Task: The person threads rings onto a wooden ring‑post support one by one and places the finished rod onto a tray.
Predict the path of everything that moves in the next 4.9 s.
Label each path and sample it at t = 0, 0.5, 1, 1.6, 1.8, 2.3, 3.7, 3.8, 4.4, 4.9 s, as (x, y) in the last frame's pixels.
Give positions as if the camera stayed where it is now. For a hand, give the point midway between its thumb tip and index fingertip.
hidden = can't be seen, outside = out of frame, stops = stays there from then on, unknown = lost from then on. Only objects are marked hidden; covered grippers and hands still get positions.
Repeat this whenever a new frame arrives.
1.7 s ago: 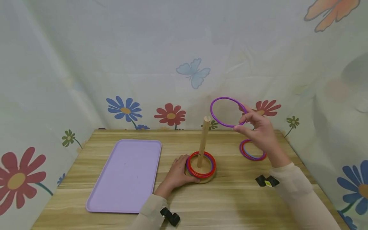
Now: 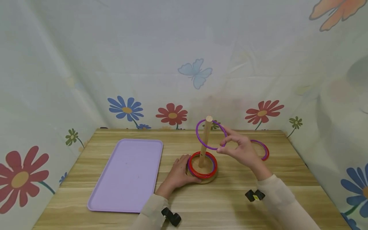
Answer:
purple plastic ring: (211, 135) (210, 141) (208, 148) (206, 155) (205, 157) (204, 161) (203, 164) stops
right hand: (216, 148) (214, 153) (212, 159) (209, 164) (208, 166) (207, 169) (209, 165) (212, 163) (243, 160) (254, 156)

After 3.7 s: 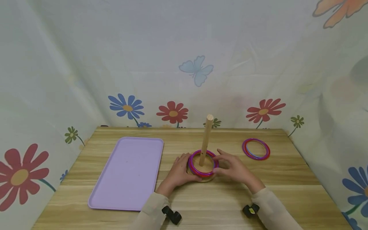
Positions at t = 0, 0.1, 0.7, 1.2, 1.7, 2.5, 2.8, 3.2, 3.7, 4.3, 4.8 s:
purple plastic ring: (256, 149) (256, 149) (256, 149) (256, 149) (257, 148) (261, 148) (262, 147) (262, 146) (260, 144) (259, 138) (256, 132)
right hand: (209, 164) (212, 162) (243, 159) (255, 155) (254, 156) (258, 154) (258, 154) (260, 153) (257, 151) (256, 148) (254, 142)

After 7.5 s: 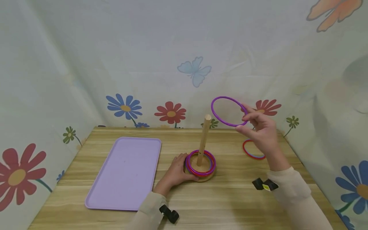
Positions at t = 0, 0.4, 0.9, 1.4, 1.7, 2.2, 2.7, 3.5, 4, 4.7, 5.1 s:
purple plastic ring: (229, 111) (220, 114) (212, 119) (209, 124) (208, 129) (206, 134) (206, 138) (206, 146) (205, 150) (203, 156) (203, 158)
right hand: (235, 124) (227, 127) (220, 131) (217, 136) (214, 140) (212, 146) (211, 150) (210, 157) (209, 160) (206, 166) (206, 167)

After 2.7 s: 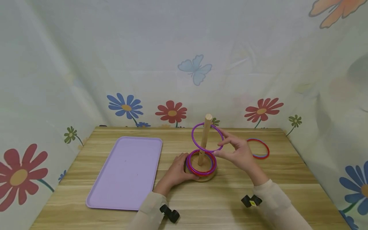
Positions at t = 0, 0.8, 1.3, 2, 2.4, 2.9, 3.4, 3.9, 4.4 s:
purple plastic ring: (208, 137) (208, 146) (207, 149) (205, 156) (204, 158) (203, 160) stops
right hand: (212, 149) (212, 156) (210, 160) (208, 165) (207, 167) (206, 168) (206, 167) (205, 164) (213, 156)

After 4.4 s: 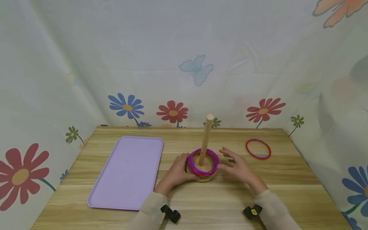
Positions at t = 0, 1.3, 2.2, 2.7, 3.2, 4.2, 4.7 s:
right hand: (214, 157) (259, 156) (259, 159) (260, 159) (258, 159) (261, 155) (261, 154)

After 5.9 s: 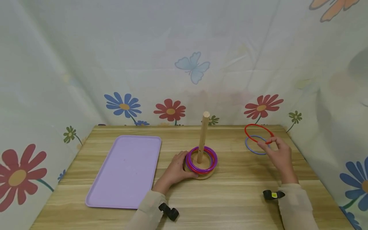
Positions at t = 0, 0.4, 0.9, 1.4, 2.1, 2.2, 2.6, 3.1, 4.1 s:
red plastic ring: (259, 134) (259, 131) (259, 128) (259, 125) (258, 119) (258, 118) (257, 114) (255, 111) (248, 105)
right hand: (257, 142) (257, 140) (258, 138) (259, 135) (259, 131) (259, 130) (258, 127) (257, 124) (251, 119)

